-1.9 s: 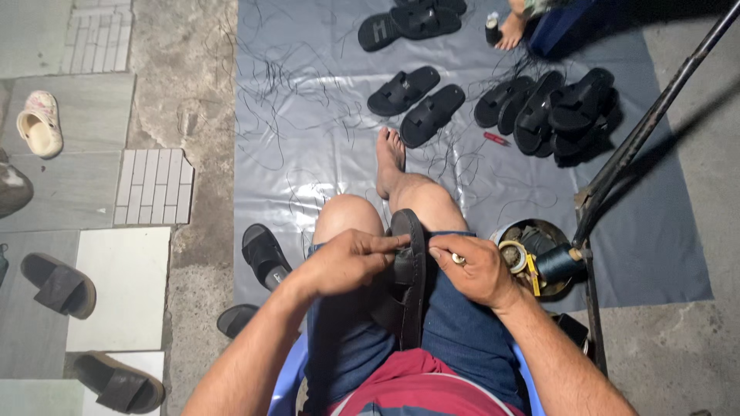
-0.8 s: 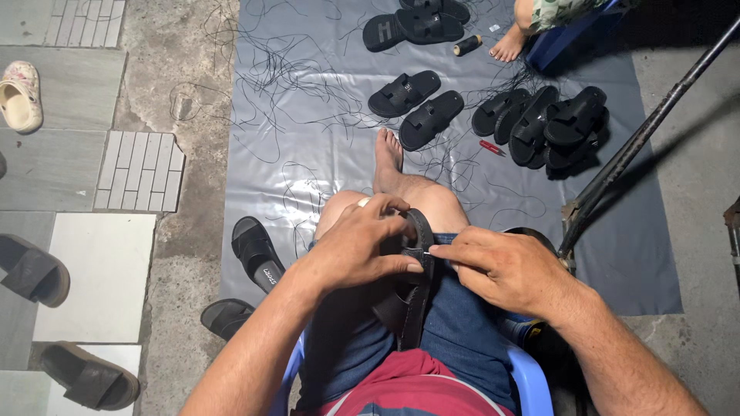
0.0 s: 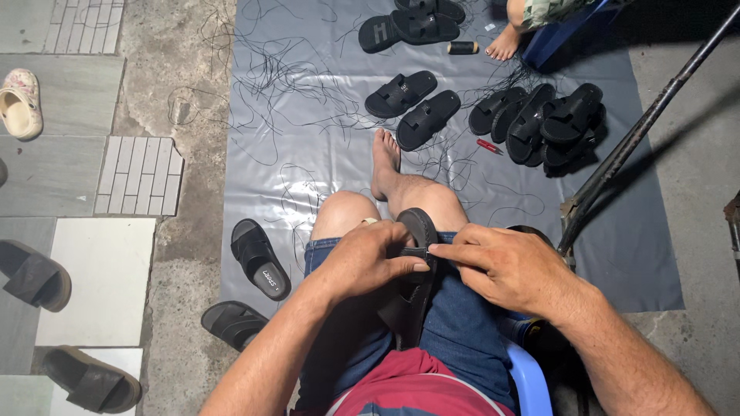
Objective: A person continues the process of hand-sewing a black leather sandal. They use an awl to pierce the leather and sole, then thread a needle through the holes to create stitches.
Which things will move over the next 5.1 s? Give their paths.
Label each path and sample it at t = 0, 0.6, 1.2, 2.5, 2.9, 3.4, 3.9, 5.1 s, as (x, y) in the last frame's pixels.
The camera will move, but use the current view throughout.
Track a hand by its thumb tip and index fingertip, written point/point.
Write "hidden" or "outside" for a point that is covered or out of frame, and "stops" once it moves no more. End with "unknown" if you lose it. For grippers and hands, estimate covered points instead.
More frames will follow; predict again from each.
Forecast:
left hand: (425, 267)/(410, 251) (435, 274)/(415, 256) (443, 267)/(420, 259) (367, 247)/(384, 222) (398, 250)/(410, 245) (389, 241)/(390, 235) (269, 292)/(265, 291) (366, 270)/(369, 261)
right hand: (461, 264)/(438, 253) (468, 269)/(442, 255) (448, 266)/(448, 260) (447, 268)/(442, 260) (455, 272)/(446, 259) (450, 269)/(444, 259) (451, 266)/(444, 256) (440, 264)/(432, 250)

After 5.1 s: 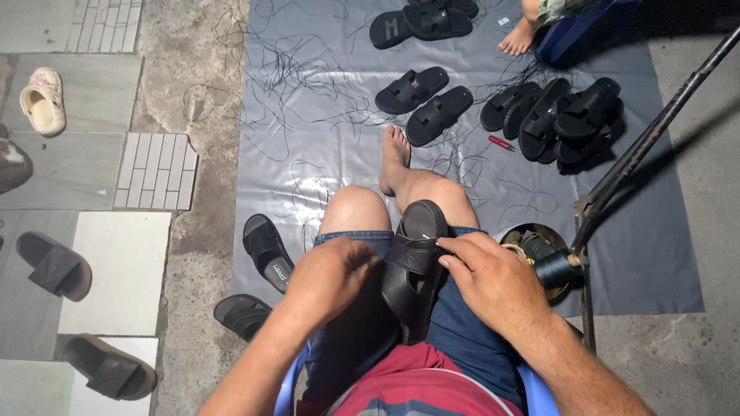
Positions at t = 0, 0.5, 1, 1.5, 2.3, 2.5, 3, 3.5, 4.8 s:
yellow-handled awl: (438, 242) (439, 242) (438, 241) (445, 255) (459, 269) (463, 273) (472, 283) hidden (475, 253)
black sewing thread: hidden hidden hidden (419, 236) (443, 248) (447, 250) (436, 265) (434, 246) hidden
left hand: (372, 264)/(376, 255) (409, 241)/(416, 230) (410, 246)/(421, 243) (414, 245)/(404, 235) (398, 246)/(405, 224) (438, 264)/(445, 238) (414, 244)/(413, 239) (422, 282)/(424, 270) (407, 255)/(403, 212)
right hand: (446, 258)/(438, 244) (446, 259)/(438, 241) (446, 259)/(439, 242) (434, 257)/(432, 237) (505, 273)/(474, 238) (491, 277)/(460, 242) (441, 301)/(438, 228) (444, 255)/(441, 242) (449, 249)/(446, 244)

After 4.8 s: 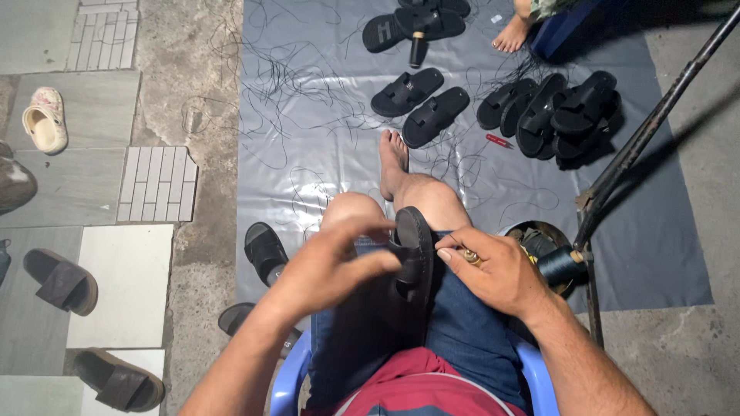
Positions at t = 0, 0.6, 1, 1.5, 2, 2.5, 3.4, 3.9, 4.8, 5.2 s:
yellow-handled awl: (469, 257) (467, 243) (451, 244) (429, 246) (435, 242) (436, 242) (437, 241) hidden hidden (430, 243)
left hand: (399, 263)/(395, 219) (384, 241)/(405, 227) (248, 266)/(236, 273) (416, 267)/(406, 243) (426, 262)/(410, 249) (448, 259)/(428, 256) (411, 254)/(410, 239) (433, 257)/(437, 251) (420, 251)/(412, 238) (418, 257)/(410, 249)
right hand: (443, 253)/(440, 248) (439, 242)/(433, 238) (517, 230)/(501, 210) (455, 254)/(436, 246) (466, 252)/(443, 244) (474, 248)/(456, 240) (454, 260)/(441, 241) (457, 259)/(441, 245) (447, 256)/(435, 241) (443, 250)/(432, 241)

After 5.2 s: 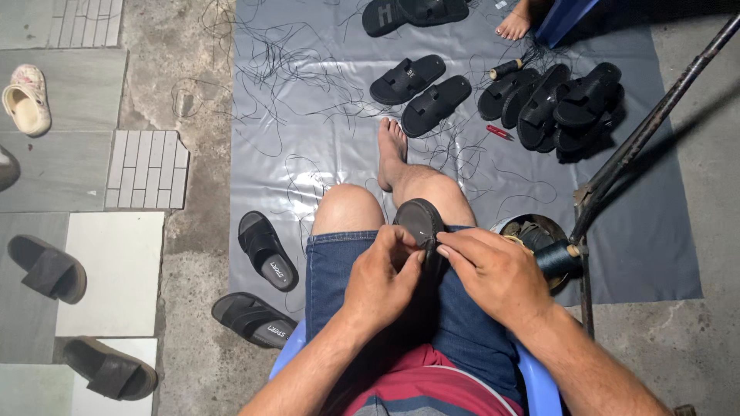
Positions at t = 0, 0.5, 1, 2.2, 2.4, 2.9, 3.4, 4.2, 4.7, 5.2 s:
black leather sandal: (421, 272) (411, 272) (417, 284) (392, 288) (395, 280) (395, 280) (405, 278) (414, 271) stops
yellow-handled awl: (434, 239) (452, 252) (472, 266) (510, 261) (456, 275) (459, 247) (474, 259) (489, 260) (457, 249) (426, 239)
black sewing thread: hidden (436, 242) (436, 250) (419, 261) (417, 263) (430, 243) (426, 251) (476, 240) hidden hidden
left hand: (421, 254)/(412, 245) (396, 240)/(399, 238) (433, 264)/(436, 251) (374, 289)/(372, 250) (363, 291)/(369, 275) (246, 347)/(276, 318) (402, 262)/(395, 234) (421, 281)/(427, 234) (175, 278)/(165, 291) (421, 258)/(410, 241)
right hand: (446, 247)/(436, 237) (509, 269)/(471, 239) (448, 262)/(442, 237) (479, 251)/(484, 211) (432, 269)/(429, 265) (437, 243)/(434, 236) (440, 255)/(429, 249) (452, 262)/(454, 276) (503, 240)/(480, 220) (459, 254)/(436, 240)

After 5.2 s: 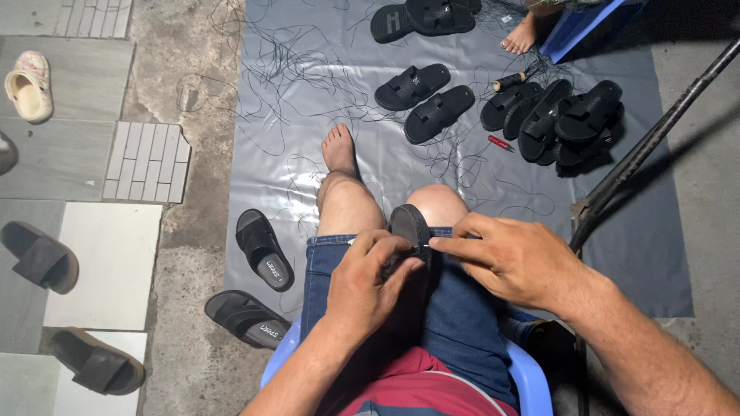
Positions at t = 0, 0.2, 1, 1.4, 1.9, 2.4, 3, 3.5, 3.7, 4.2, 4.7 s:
black leather sandal: (413, 276) (411, 273) (409, 261) (409, 253) (414, 270) (421, 266) (424, 270) (412, 274) stops
yellow-handled awl: (428, 244) (424, 241) (438, 236) (431, 231) hidden hidden hidden (494, 240) (490, 242) (448, 254) (448, 262)
black sewing thread: hidden hidden hidden hidden hidden hidden hidden (424, 240) (425, 240) (410, 252) (419, 258)
left hand: (421, 263)/(411, 245) (419, 256)/(414, 249) (429, 250)/(428, 244) (429, 246)/(429, 239) (426, 251)/(431, 246) (420, 249)/(418, 227) (420, 249)/(423, 232) (401, 248)/(395, 226) (399, 253)/(399, 230) (414, 265)/(406, 237) (422, 272)/(412, 239)
right hand: (460, 261)/(437, 246) (459, 255)/(436, 242) (464, 242)/(443, 237) (452, 237)/(440, 232) (448, 247)/(439, 241) (446, 248)/(436, 237) (447, 251)/(433, 237) (461, 248)/(460, 220) (453, 241)/(449, 234) (419, 253)/(410, 244) (423, 259)/(419, 247)

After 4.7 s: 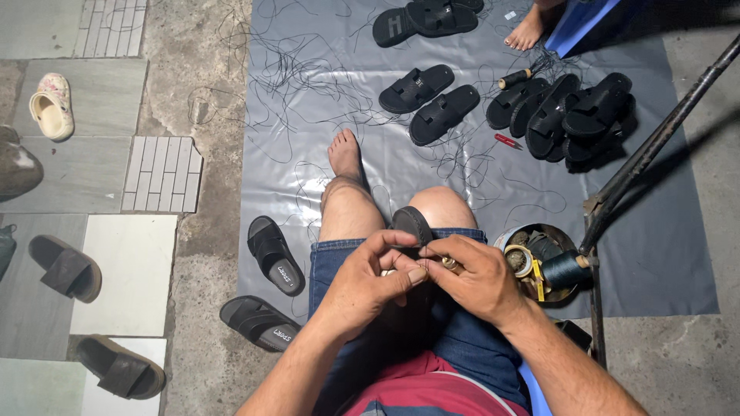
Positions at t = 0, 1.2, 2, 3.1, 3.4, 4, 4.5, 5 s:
black leather sandal: (413, 287) (413, 287) (412, 273) (398, 284) (398, 284) (398, 284) (398, 284) hidden
yellow-handled awl: (450, 265) (476, 250) (483, 243) (457, 303) (403, 262) (398, 176) (419, 267) (455, 309)
black sewing thread: (421, 261) (361, 296) (437, 244) hidden hidden hidden hidden hidden
white cigarette: hidden hidden hidden hidden hidden hidden (631, 374) (589, 358)
left hand: (423, 276)/(413, 243) (359, 311)/(369, 320) (413, 258)/(407, 220) (462, 348)/(455, 283) (416, 289)/(420, 279) (400, 221)/(406, 215) (422, 295)/(418, 300) (461, 336)/(435, 335)
right hand: (425, 262)/(420, 250) (453, 250)/(446, 246) (454, 244)/(456, 251) (476, 279)/(462, 262) (534, 330)/(538, 289) outside (641, 375)/(634, 368) (584, 357)/(587, 349)

